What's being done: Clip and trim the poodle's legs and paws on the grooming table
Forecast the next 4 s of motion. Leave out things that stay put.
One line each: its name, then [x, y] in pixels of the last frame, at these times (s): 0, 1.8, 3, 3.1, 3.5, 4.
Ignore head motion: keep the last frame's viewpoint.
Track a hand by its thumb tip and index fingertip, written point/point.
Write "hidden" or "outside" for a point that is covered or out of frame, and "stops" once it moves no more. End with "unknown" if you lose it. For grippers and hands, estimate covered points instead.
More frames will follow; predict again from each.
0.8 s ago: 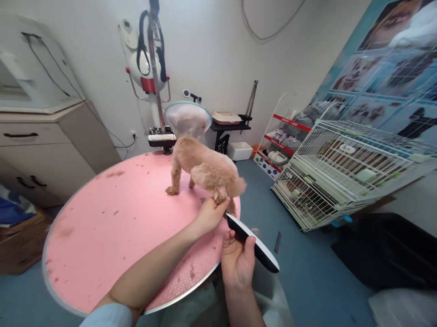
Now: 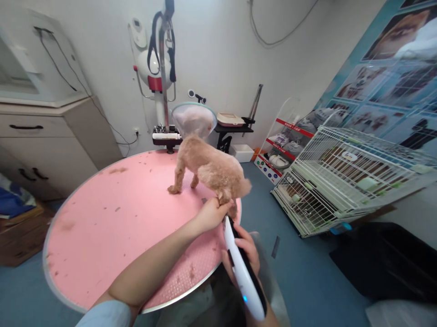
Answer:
white and black electric clipper: [242, 266] [244, 236] [226, 272] [224, 276] [222, 277] [247, 254]
apricot poodle wearing a cone: [210, 167] [199, 168] [198, 166] [197, 168] [203, 169] [204, 167]
left hand: [232, 202]/[233, 211] [224, 194]/[225, 210] [219, 185]/[223, 200] [219, 185]/[223, 199] [220, 185]/[224, 200] [220, 186]/[224, 192]
right hand: [225, 249]/[234, 241] [246, 229]/[239, 230] [225, 263]/[214, 252] [225, 263]/[213, 253] [224, 265]/[212, 253] [231, 252]/[238, 238]

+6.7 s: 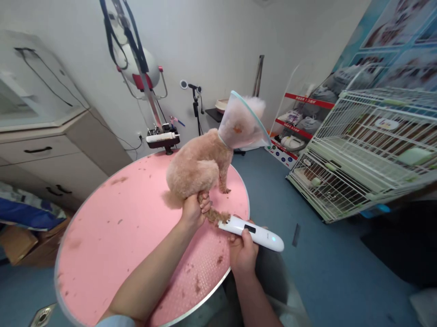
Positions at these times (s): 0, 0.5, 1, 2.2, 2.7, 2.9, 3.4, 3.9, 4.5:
white and black electric clipper: [251, 233] [246, 236] [245, 238] [232, 278] [230, 273] [239, 282] [232, 278] [255, 281] [244, 263]
right hand: [242, 226]/[246, 220] [237, 231]/[244, 224] [238, 233]/[242, 224] [216, 268]/[234, 260] [215, 264]/[223, 250] [220, 270]/[228, 257] [216, 266]/[228, 255] [233, 283]/[253, 256] [223, 264]/[249, 239]

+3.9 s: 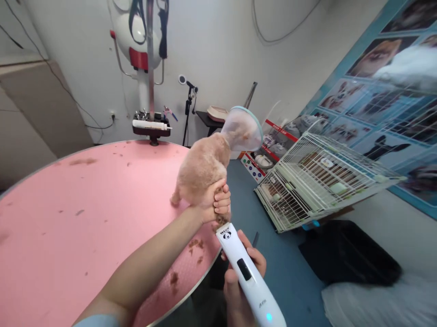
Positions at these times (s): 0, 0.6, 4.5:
white and black electric clipper: [247, 272] [239, 257] [220, 270]
right hand: [230, 274]/[245, 252] [222, 258]/[242, 236] [216, 256]/[221, 257]

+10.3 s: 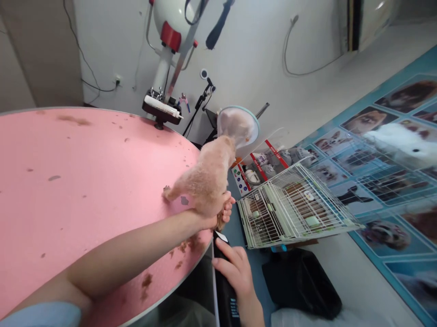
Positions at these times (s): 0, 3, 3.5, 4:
white and black electric clipper: [224, 280] [237, 221] [234, 222] [229, 224]
apricot poodle wearing a cone: [212, 172] [216, 159] [215, 156] [215, 154]
left hand: [232, 193]/[231, 200] [217, 191]/[217, 180] unknown
right hand: [219, 266]/[210, 257] [233, 212]/[229, 208] [229, 216]/[229, 212] [230, 219]/[223, 216]

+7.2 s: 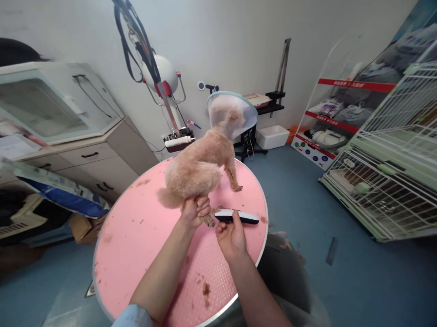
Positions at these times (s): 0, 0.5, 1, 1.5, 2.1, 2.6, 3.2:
white and black electric clipper: [236, 217] [245, 228] [244, 224] [253, 220] [244, 202] [244, 202] [250, 207]
left hand: [201, 187]/[195, 203] [201, 188]/[194, 203] [203, 186]/[202, 204] [213, 192]/[215, 196] [206, 190]/[199, 206] stops
right hand: [233, 208]/[227, 211] [238, 219]/[234, 218] [237, 216]/[232, 214] [244, 213]/[239, 214] [237, 198]/[234, 204] [234, 199]/[231, 203] [236, 202]/[233, 202]

